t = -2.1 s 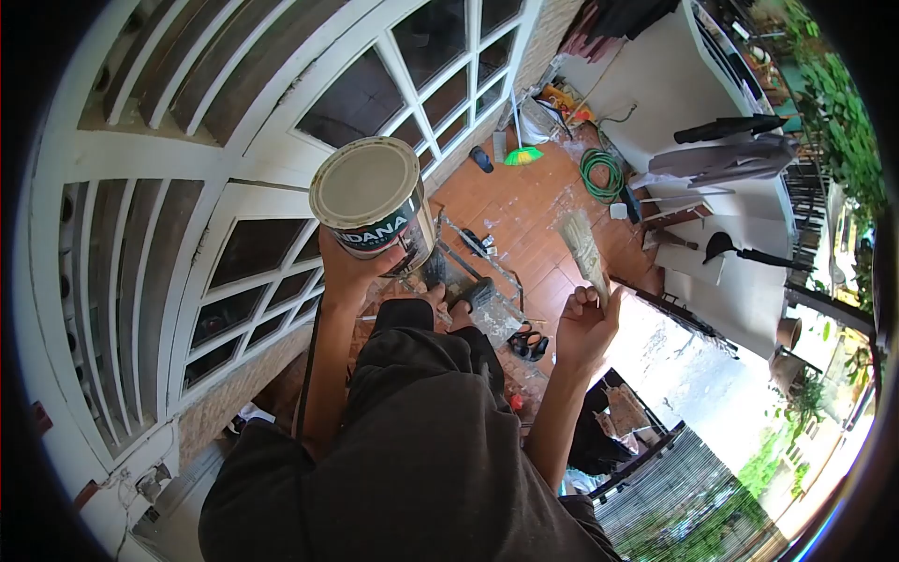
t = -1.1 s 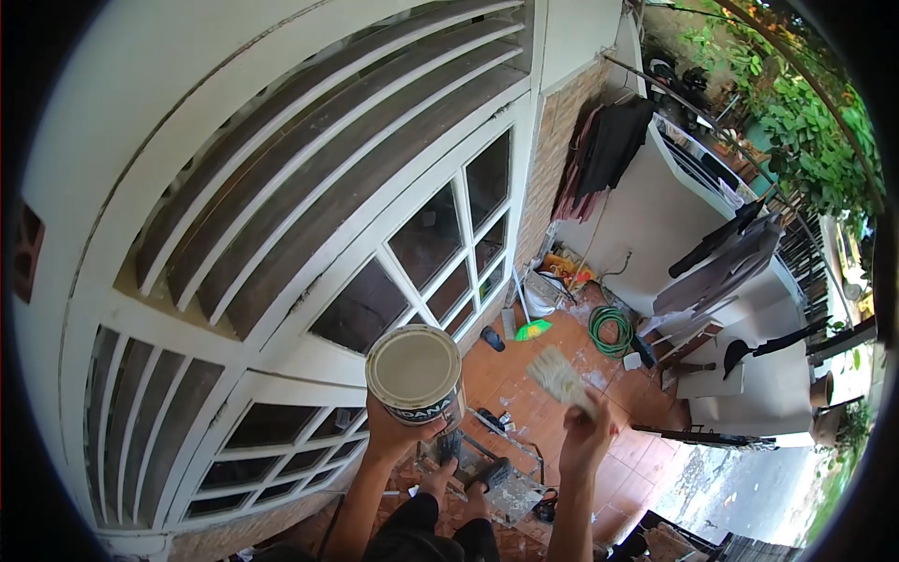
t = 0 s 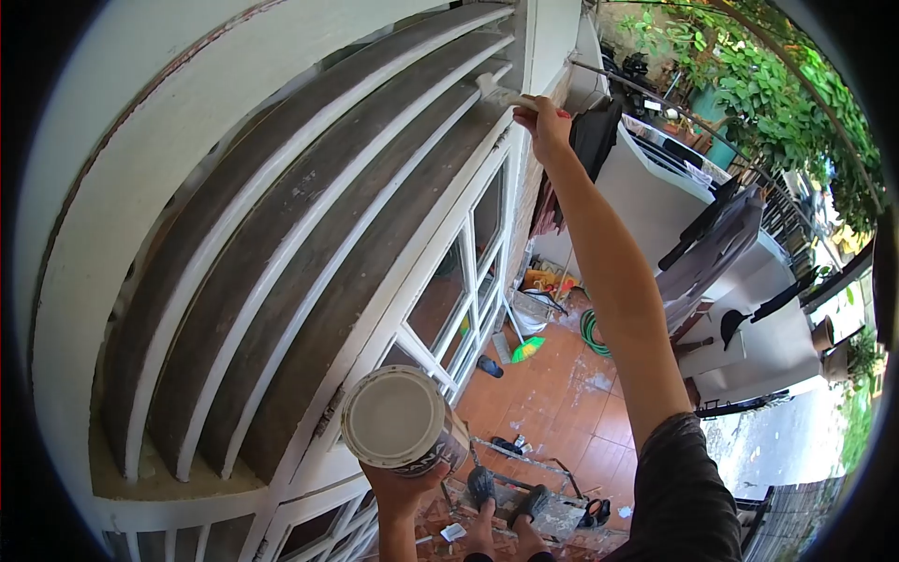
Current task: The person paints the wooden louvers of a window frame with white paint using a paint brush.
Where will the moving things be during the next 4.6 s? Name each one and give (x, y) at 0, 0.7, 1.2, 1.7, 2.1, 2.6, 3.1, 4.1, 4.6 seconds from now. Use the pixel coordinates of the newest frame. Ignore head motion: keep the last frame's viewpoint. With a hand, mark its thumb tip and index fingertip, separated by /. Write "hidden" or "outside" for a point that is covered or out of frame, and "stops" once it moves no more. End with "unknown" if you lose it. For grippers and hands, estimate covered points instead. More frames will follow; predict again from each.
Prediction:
open paint can with dark label: (402, 421) (392, 439) (393, 443) (376, 452) (396, 452) (396, 459) (393, 467) (389, 478) (386, 477)
paint brush with red-tipped handle: (514, 98) (512, 78) (529, 92) (510, 80) (493, 90) (486, 100) (505, 107) (469, 136) (476, 146)
left hand: (446, 466)/(379, 410) (433, 479)/(372, 429) (431, 484)/(371, 431) (408, 489)/(361, 444) (430, 493)/(374, 442) (428, 497)/(383, 449) (426, 507)/(375, 454) (417, 515)/(372, 464) (415, 515)/(372, 464)
right hand: (537, 98)/(524, 97) (519, 71)/(515, 82) (547, 81)/(538, 88) (524, 65)/(512, 76) (508, 71)/(496, 82) (506, 79)/(489, 88) (534, 89)/(518, 98) (504, 119)/(485, 126) (502, 134)/(483, 141)

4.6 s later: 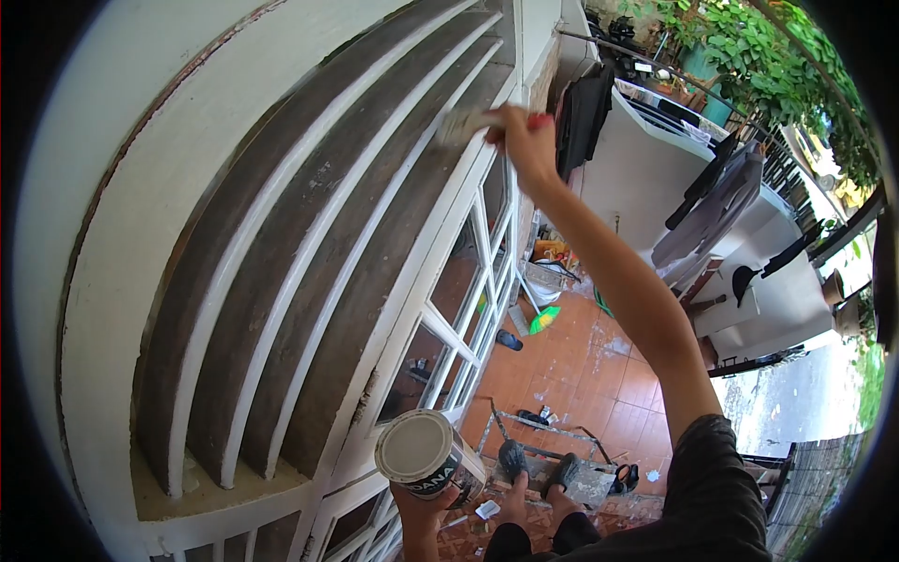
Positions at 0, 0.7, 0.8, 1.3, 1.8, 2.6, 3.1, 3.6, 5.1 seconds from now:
open paint can with dark label: (427, 455) (437, 460) (437, 462) (429, 463) (422, 468) (439, 475) (439, 492) (458, 518) outside
paint brush with red-tipped handle: (480, 122) (465, 149) (492, 115) (485, 139) (476, 96) (473, 127) (446, 185) (577, 454) (722, 484)
left hand: (459, 488)/(412, 444) (469, 497)/(420, 450) (470, 499)/(421, 452) (463, 500)/(413, 452) (455, 504)/(411, 455) (475, 513)/(430, 464) (476, 527)/(426, 478) (501, 551)/(438, 501) outside
right hand: (505, 108)/(487, 117) (508, 122)/(486, 132) (525, 110)/(503, 116) (518, 126)/(498, 134) (499, 69)/(490, 91) (502, 115)/(484, 132) (487, 169)/(463, 182) (608, 445)/(591, 449) (756, 476)/(734, 474)

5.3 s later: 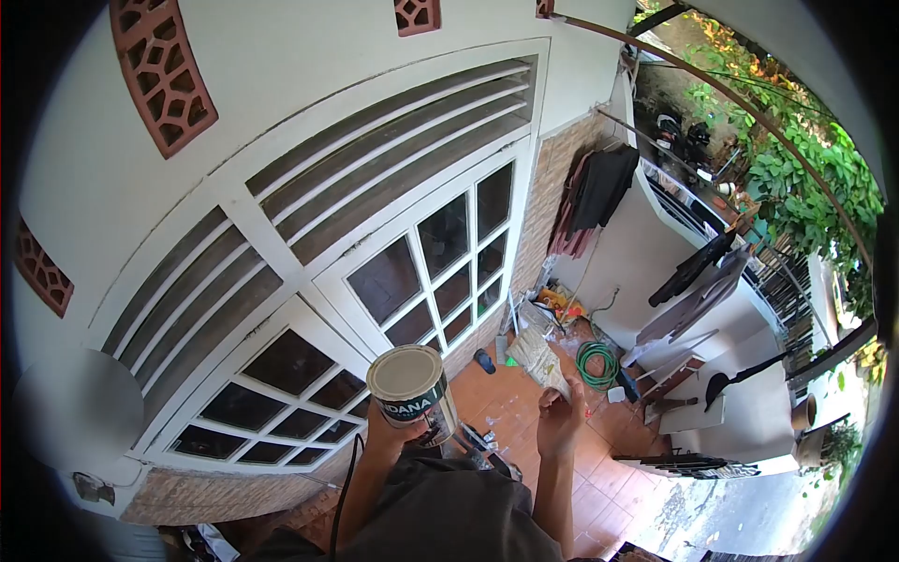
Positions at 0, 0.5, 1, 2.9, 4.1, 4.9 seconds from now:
open paint can with dark label: (410, 391) (419, 378) (415, 383) (464, 343) (396, 341) (394, 350)
paint brush with red-tipped handle: (548, 370) (561, 381) (568, 386) hidden (417, 301) (371, 309)
left hand: (430, 426)/(405, 375) (438, 414)/(410, 363) (432, 421)/(404, 367) (473, 362)/(451, 340) (414, 381)/(373, 316) (411, 391)/(378, 321)
right hand: (583, 387)/(564, 378) (594, 396)/(577, 386) (604, 395)/(585, 387) (548, 420)/(540, 415) (449, 253)/(445, 280) (359, 295)/(374, 310)

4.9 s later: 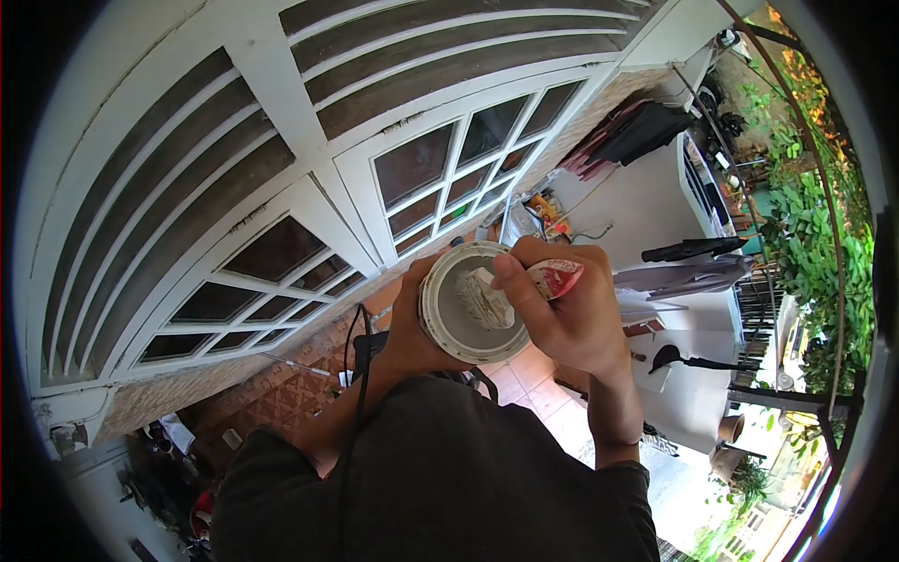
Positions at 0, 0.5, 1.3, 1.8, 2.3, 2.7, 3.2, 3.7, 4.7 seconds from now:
open paint can with dark label: (475, 302) (471, 288) (468, 264) (471, 240) (463, 223) (450, 213) (458, 188) (465, 175) (398, 191)
paint brush with red-tipped handle: (517, 288) (504, 268) (524, 238) (528, 219) (528, 227) (545, 209) (540, 180) (538, 168) (600, 19)
left hand: (488, 357)/(459, 259) (486, 347)/(446, 244) (473, 325)/(444, 223) (474, 306)/(450, 202) (470, 285)/(443, 185) (460, 272)/(427, 179) (469, 248)/(434, 160) (472, 231)/(441, 151) (420, 245)/(379, 177)
right hand: (506, 263)/(514, 285) (495, 241)/(502, 260) (583, 185)/(559, 218) (596, 190)/(575, 202) (612, 214)/(579, 232) (625, 207)/(596, 216) (606, 186)/(583, 188) (581, 176)/(569, 173) (623, 39)/(610, 29)

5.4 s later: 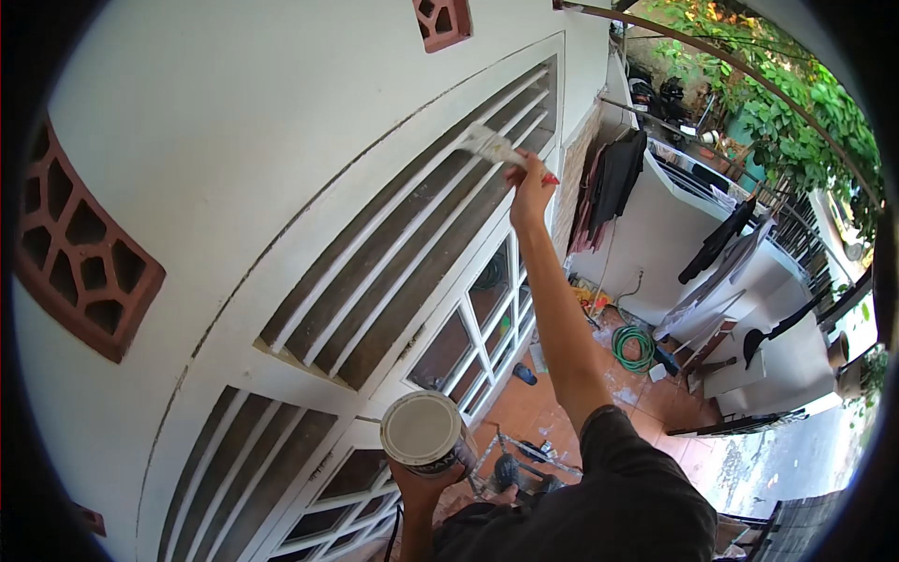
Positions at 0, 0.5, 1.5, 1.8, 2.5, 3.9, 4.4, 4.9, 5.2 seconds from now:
open paint can with dark label: (427, 434) (416, 427) (421, 418) (423, 419) (429, 423) (416, 439) (405, 454) stops
paint brush with red-tipped handle: (503, 152) (548, 110) (498, 155) (528, 133) (537, 126) (464, 209) (452, 218) (469, 202) (418, 252)
left hand: (463, 467)/(407, 428) (450, 457)/(399, 419) (453, 450)/(401, 413) (453, 452)/(398, 413) (459, 454)/(405, 415) (447, 473)/(396, 434) (436, 491)/(388, 451) (429, 496)/(382, 456) (426, 493)/(383, 453)
right hand: (535, 155)/(517, 152) (567, 119)/(555, 112) (530, 151)/(513, 152) (557, 138)/(540, 133) (559, 134)/(543, 129) (501, 221)/(478, 215) (480, 233)/(459, 227) (497, 213)/(475, 205) (453, 253)/(429, 250)

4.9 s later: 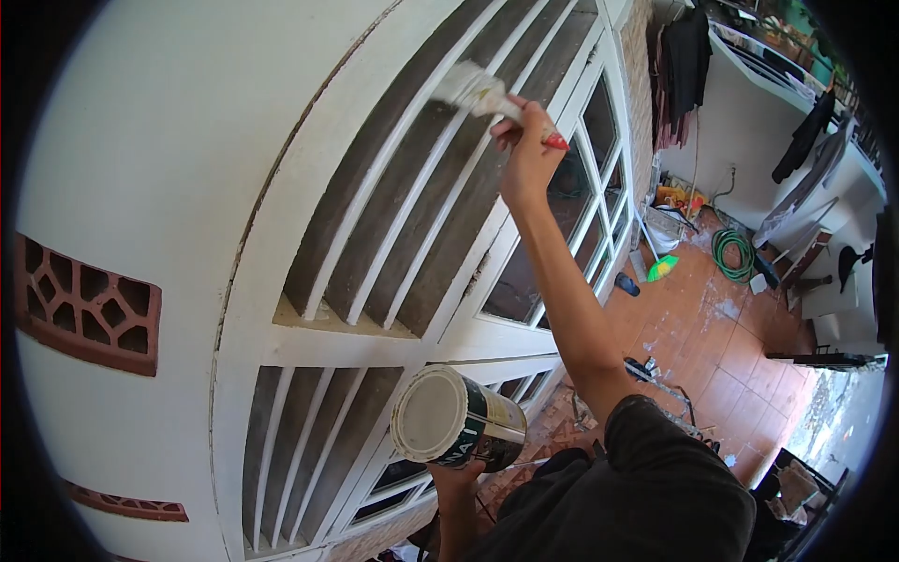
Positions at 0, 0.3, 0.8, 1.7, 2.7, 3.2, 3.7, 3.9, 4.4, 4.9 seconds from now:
open paint can with dark label: (457, 419) (456, 416) (458, 423) (459, 418) (434, 448) (434, 449) (436, 447) (434, 450) (432, 460) (432, 466)
paint brush with red-tipped handle: (493, 101) (436, 175) (448, 136) (473, 123) (423, 245) (381, 259) (425, 206) (392, 232) (403, 235) (390, 293)
left hand: (480, 464)/(440, 413) (476, 460)/(441, 410) (482, 468)/(447, 417) (478, 460)/(445, 411) (454, 493)/(422, 442) (453, 493)/(425, 440) (454, 491)/(424, 441) (452, 493)/(421, 443) (451, 504)/(419, 454) (449, 512)/(420, 463)
right hand: (531, 107)/(503, 103) (480, 168)/(452, 170) (473, 121)/(450, 136) (512, 120)/(482, 129) (474, 245)/(448, 244) (401, 255)/(385, 256) (475, 198)/(445, 201) (425, 226)/(404, 231) (440, 238)/(420, 240) (425, 290)/(403, 296)

